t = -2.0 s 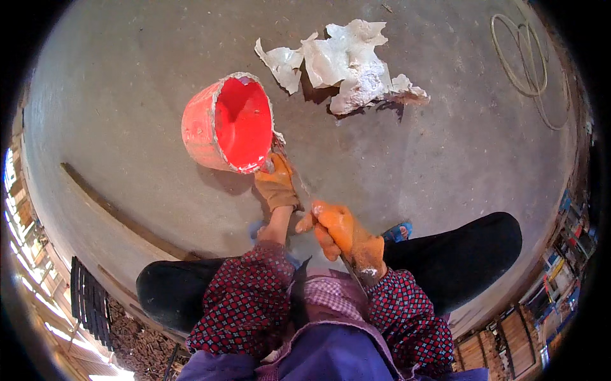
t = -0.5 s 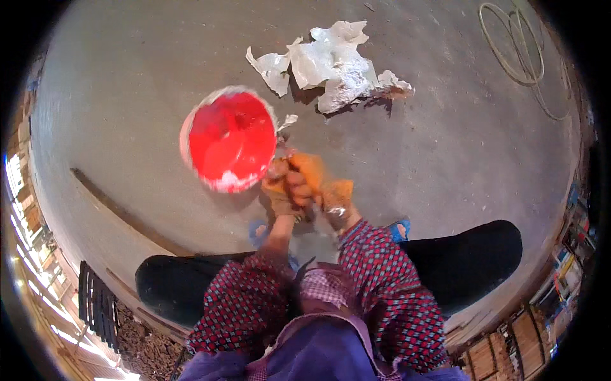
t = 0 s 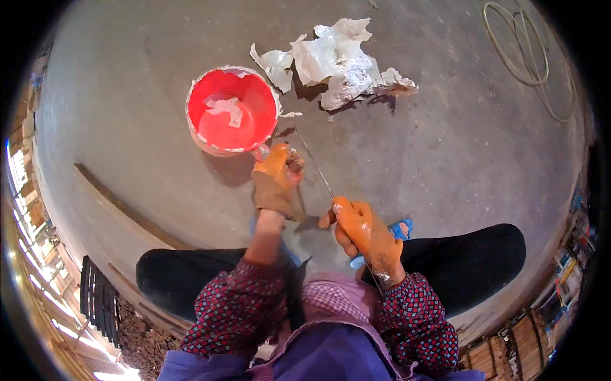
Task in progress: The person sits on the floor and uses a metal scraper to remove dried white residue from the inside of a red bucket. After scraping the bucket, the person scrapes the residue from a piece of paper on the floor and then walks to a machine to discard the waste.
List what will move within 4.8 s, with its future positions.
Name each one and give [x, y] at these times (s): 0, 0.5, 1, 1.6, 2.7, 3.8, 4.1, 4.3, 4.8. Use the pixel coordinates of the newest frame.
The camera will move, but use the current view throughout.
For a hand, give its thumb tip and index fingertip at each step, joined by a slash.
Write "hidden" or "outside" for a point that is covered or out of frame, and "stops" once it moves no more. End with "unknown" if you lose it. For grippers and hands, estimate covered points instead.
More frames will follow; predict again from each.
red plastic bucket with handle: [232, 111] [273, 128] [269, 131] [251, 132] [242, 130] [206, 114] [207, 114] [204, 118] [212, 112]
long thin metal scraper: [319, 171] [320, 175] [302, 172] [253, 156] [266, 161] [272, 144] [249, 135] [251, 135] [283, 68]
left hand: [284, 152]/[284, 151] [242, 171]/[254, 159] [244, 166]/[261, 166] [230, 181]/[239, 173] [250, 156]/[257, 168] [247, 166]/[244, 162] [254, 163]/[249, 155] [258, 153]/[256, 152] [250, 163]/[249, 165]
right hand: [340, 205]/[330, 227] [354, 246]/[351, 239] [341, 242]/[340, 227] [285, 211]/[286, 221] [289, 209]/[283, 227] [295, 154]/[294, 184] [263, 166]/[266, 189] [266, 158]/[265, 182] [310, 81]/[306, 117]

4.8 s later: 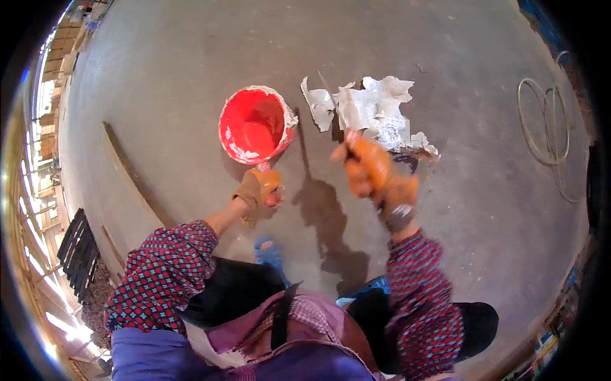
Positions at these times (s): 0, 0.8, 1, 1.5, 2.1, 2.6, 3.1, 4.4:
red plastic bucket with handle: [257, 126] [277, 122] [295, 163] [271, 126] [276, 128] [285, 128] [289, 114] [307, 113]
long thin metal scraper: [336, 112] [305, 159] [310, 184] [320, 192] [350, 188] [332, 155] [321, 138] [328, 144]
left hand: [277, 184]/[275, 185] [273, 158]/[282, 171] [264, 187]/[276, 212] [283, 201]/[285, 196] [272, 171]/[267, 161] [292, 188]/[283, 177] [309, 174]/[313, 168] [298, 69]/[299, 63]
right hand: [356, 131]/[342, 161] [317, 205]/[308, 228] [329, 237]/[325, 258] [334, 242]/[322, 265] [361, 241]/[353, 242] [338, 191]/[337, 202] [331, 173]/[335, 180] [329, 173]/[331, 179]

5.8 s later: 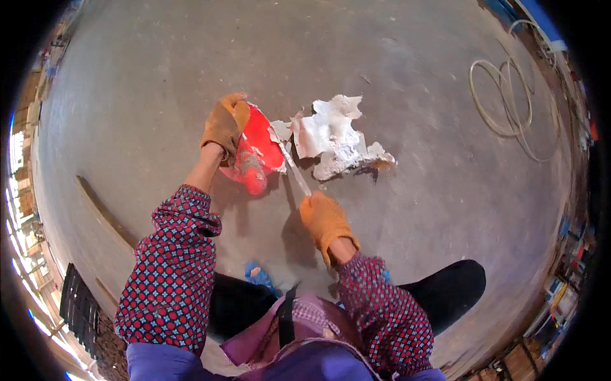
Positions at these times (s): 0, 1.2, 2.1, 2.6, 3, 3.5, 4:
red plastic bucket with handle: [256, 143] [255, 140] [240, 135] [252, 139] [245, 129] [253, 137] [247, 136]
long thin metal scraper: [295, 170] [298, 168] [279, 166] [295, 160] [289, 144] [288, 149] [279, 155]
left hand: [240, 106]/[242, 98] [243, 104]/[245, 91] [238, 94]/[237, 90] [243, 97]/[240, 92] [229, 99]/[231, 95] [236, 95]/[240, 91] [231, 94]/[235, 89]
right hand: [305, 200]/[312, 205] [313, 193]/[315, 206] [299, 190]/[296, 203] [305, 183]/[312, 193] [298, 174]/[300, 189] [302, 173]/[313, 180] [289, 177]/[295, 191]

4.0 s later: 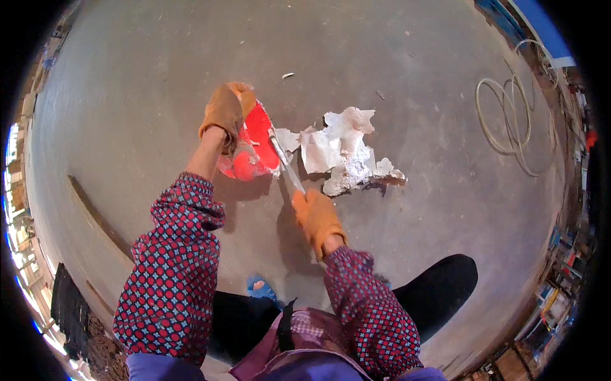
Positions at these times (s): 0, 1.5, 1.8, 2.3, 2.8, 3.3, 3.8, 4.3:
red plastic bucket with handle: [252, 143] [254, 139] [249, 138] [248, 135] [245, 137] [256, 159] [255, 174] [256, 179]
long thin metal scraper: [286, 165] [289, 159] [293, 159] [293, 153] [294, 154] [303, 174] [294, 188] [283, 189]
left hand: [237, 97]/[241, 92] [243, 102]/[245, 90] [239, 94]/[234, 93] [239, 89]/[235, 85] [232, 96]/[228, 95] [240, 133]/[245, 116] [231, 167]/[234, 140] [240, 155]/[242, 132]
right hand: [297, 189]/[301, 202] [302, 186]/[309, 193] [304, 187]/[312, 193] [304, 176]/[310, 184] [294, 180]/[292, 194] [311, 189]/[302, 209] [302, 200]/[294, 217] [303, 218]/[298, 236]

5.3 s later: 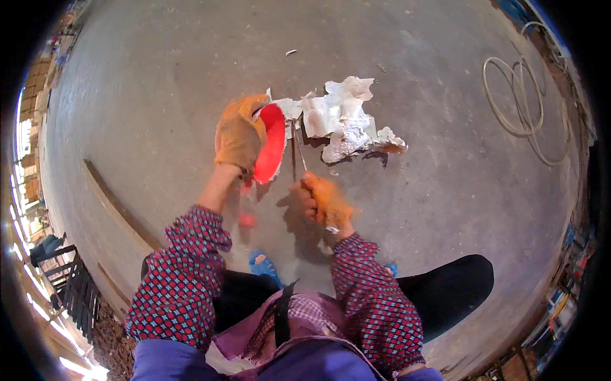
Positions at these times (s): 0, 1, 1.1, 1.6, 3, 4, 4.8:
red plastic bucket with handle: [266, 143] [270, 151] [271, 148] [267, 134] [254, 185] [269, 176] [273, 175]
long thin metal scraper: [302, 155] [300, 154] [299, 151] [297, 145] [316, 198] [314, 178] [314, 180]
left hand: [258, 117]/[264, 101] [257, 125]/[264, 109] [258, 122]/[264, 106] [261, 99]/[268, 86] [237, 193]/[233, 173] [252, 173]/[261, 149] [237, 129]/[255, 135]
right hand: [309, 170]/[295, 185] [307, 174]/[295, 191] [307, 171]/[294, 189] [306, 167]/[297, 186] [339, 226]/[341, 231] [337, 208]/[340, 210] [332, 203]/[336, 207]

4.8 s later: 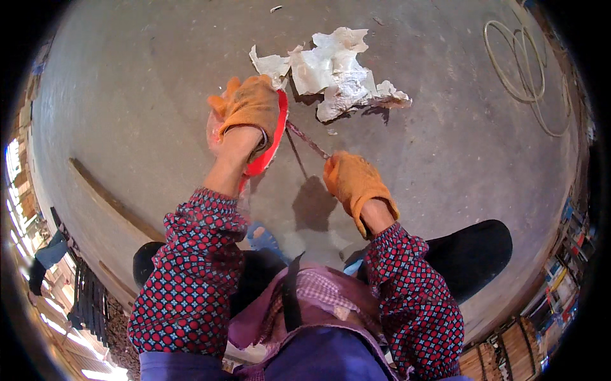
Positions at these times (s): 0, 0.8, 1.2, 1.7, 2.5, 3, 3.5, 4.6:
red plastic bucket with handle: [262, 138] [264, 139] [244, 135] [247, 129] [251, 141] [258, 139] stops
long thin metal scraper: [308, 141] [307, 142] [304, 134] [298, 130] [290, 125] [306, 133] [302, 134] [296, 124]
left hand: [217, 92]/[238, 96] [259, 92]/[259, 94] [214, 92]/[238, 94] [220, 104]/[245, 92] [236, 145]/[250, 122] [250, 118]/[257, 98] [249, 109]/[259, 85] [267, 142]/[269, 121]
right hand: [331, 165]/[335, 169] [327, 165]/[332, 172] [322, 155]/[329, 164] [311, 149]/[318, 151] [299, 156]/[303, 155] [329, 160]/[332, 167] [324, 163]/[328, 165] [299, 142]/[307, 141]

